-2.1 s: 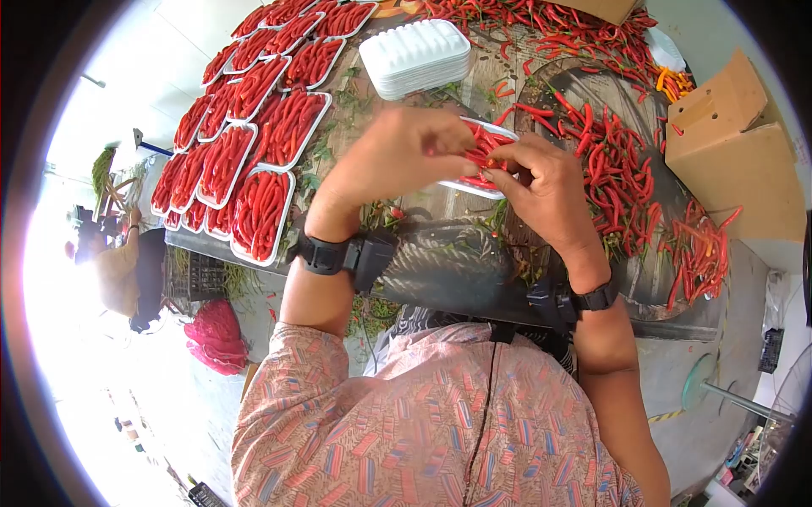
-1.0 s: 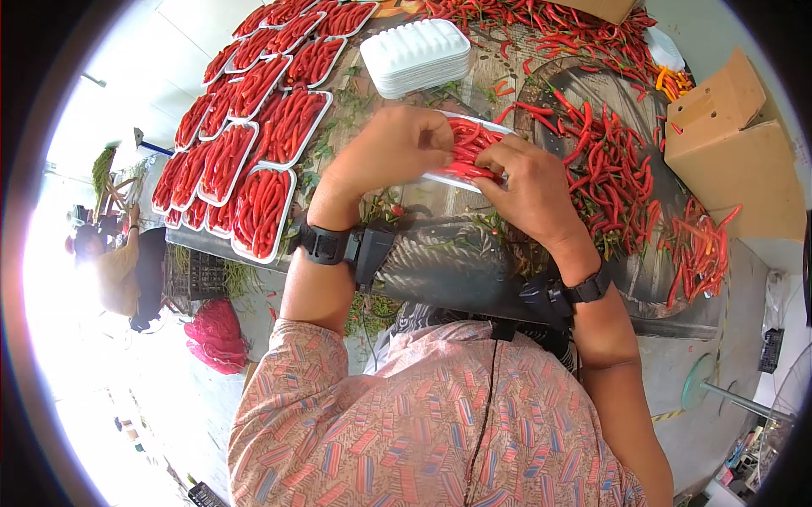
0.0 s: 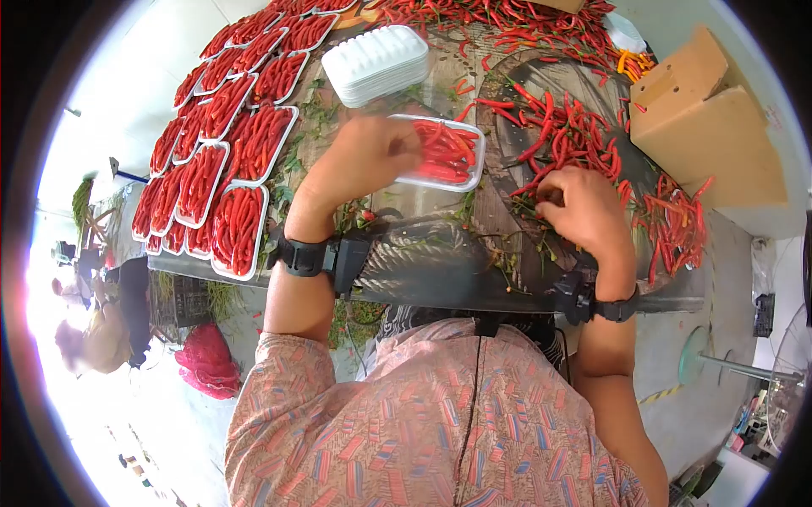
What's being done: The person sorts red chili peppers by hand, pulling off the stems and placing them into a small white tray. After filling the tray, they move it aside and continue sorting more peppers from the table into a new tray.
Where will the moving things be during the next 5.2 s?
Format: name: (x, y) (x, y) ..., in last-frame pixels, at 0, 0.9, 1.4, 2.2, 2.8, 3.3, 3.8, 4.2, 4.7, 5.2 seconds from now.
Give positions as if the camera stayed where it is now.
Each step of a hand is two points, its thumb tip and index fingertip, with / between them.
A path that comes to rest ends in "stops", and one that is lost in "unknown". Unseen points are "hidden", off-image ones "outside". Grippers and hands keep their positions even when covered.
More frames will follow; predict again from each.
red chili pepper: (539, 194) (538, 173) (521, 166) (421, 150) (412, 163) (421, 162) hidden hidden hidden hidden
red chili pepper: hidden hidden hidden hidden hidden hidden (525, 191) (522, 191) (539, 184) (535, 176)
left hand: (409, 160)/(403, 157) (506, 197)/(515, 180) (496, 194)/(485, 192) (396, 147)/(391, 134) (401, 166)/(406, 159) (409, 165)/(410, 161) (417, 178)/(414, 166) (412, 164)/(407, 161) (466, 169)/(470, 157) (526, 194)/(506, 187)
right hand: (544, 202)/(547, 188) (523, 180)/(519, 153) (512, 179)/(521, 151) (446, 161)/(444, 139) (480, 141)/(467, 134) (523, 145)/(519, 139) (535, 179)/(532, 168) (534, 199)/(529, 184) (542, 165)/(540, 158) (548, 161)/(546, 159)

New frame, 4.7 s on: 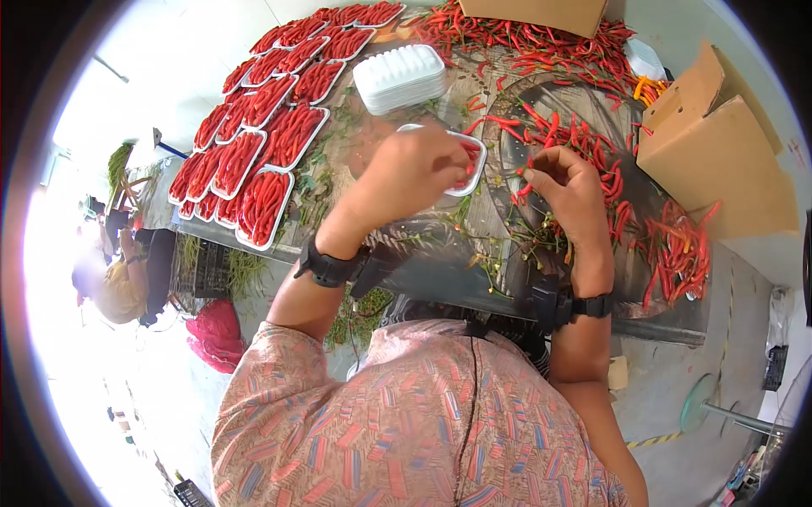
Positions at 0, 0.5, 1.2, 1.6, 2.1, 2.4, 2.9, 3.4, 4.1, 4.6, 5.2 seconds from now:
red chili pepper: (524, 191) (516, 181) (468, 154) (424, 160) hidden hidden hidden hidden hidden hidden hidden
red chili pepper: hidden hidden hidden hidden hidden hidden hidden (525, 159) (516, 130) (494, 130) (472, 141)
left hand: (454, 171)/(459, 161) (506, 196)/(489, 190) (469, 177)/(459, 177) (408, 156)/(408, 153) (390, 151)/(395, 144) (389, 131)/(390, 125) (392, 133)/(391, 129) (386, 126)/(383, 119) (459, 133)/(457, 131) (484, 138)/(473, 140) (462, 151)/(461, 141)
right hand: (528, 174)/(528, 168) (529, 168)/(529, 167) (503, 178)/(499, 172) (473, 173)/(475, 165) (444, 167)/(448, 161) (443, 168)/(447, 162) (509, 141)/(515, 137) (517, 160)/(528, 153) (525, 125)/(526, 116) (503, 128)/(506, 119) (485, 140)/(485, 131)

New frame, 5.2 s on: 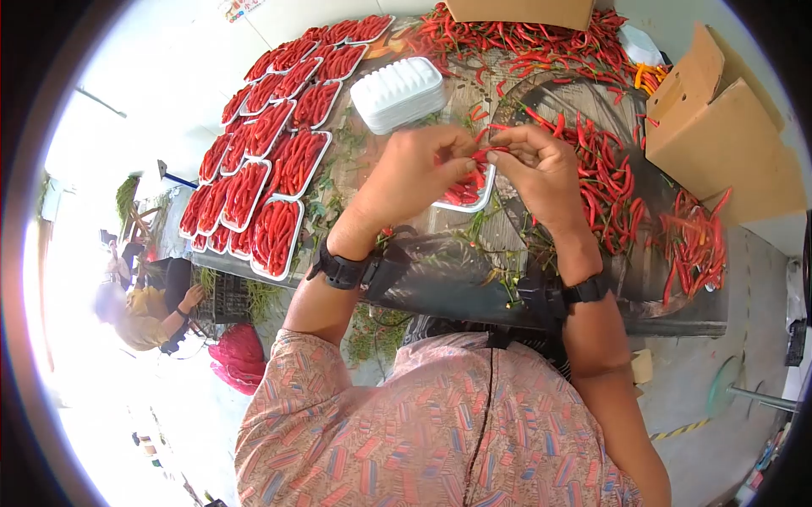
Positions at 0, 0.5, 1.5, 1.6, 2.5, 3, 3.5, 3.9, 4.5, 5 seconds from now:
red chili pepper: (478, 156) (425, 162) hidden hidden hidden hidden hidden hidden hidden hidden
thin red chili pepper: (481, 134) (481, 134) (481, 134) (481, 134) (505, 132) (467, 149) (452, 162) (450, 167) hidden hidden
left hand: (470, 169)/(467, 157) (410, 164)/(411, 156) (462, 133)/(453, 130) (476, 129)/(458, 125) (503, 129)/(500, 140) (452, 144)/(451, 146) (429, 162)/(428, 161) (431, 163)/(430, 161) (496, 134)/(490, 124) (490, 138)/(490, 129)
right hand: (492, 155)/(491, 144) (507, 148)/(508, 138) (517, 156)/(519, 148) (518, 155)/(520, 147) (509, 143)/(510, 133) (489, 160)/(489, 148) (474, 171)/(473, 161) (470, 170)/(468, 160) (536, 137)/(536, 132) (539, 137)/(540, 126)

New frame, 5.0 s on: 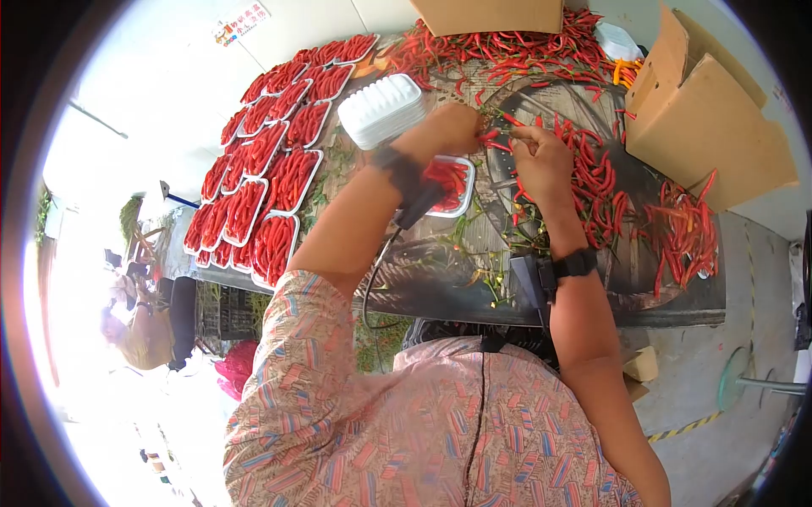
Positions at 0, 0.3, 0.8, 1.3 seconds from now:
red chili pepper: (488, 134) (485, 141) (459, 148) (423, 166)
left hand: (470, 146)/(470, 138) (469, 140)/(467, 139) (462, 139)/(462, 135) (410, 167)/(412, 164)
right hand: (515, 140)/(516, 130) (498, 146)/(499, 128) (466, 157)/(472, 145) (481, 151)/(485, 144)

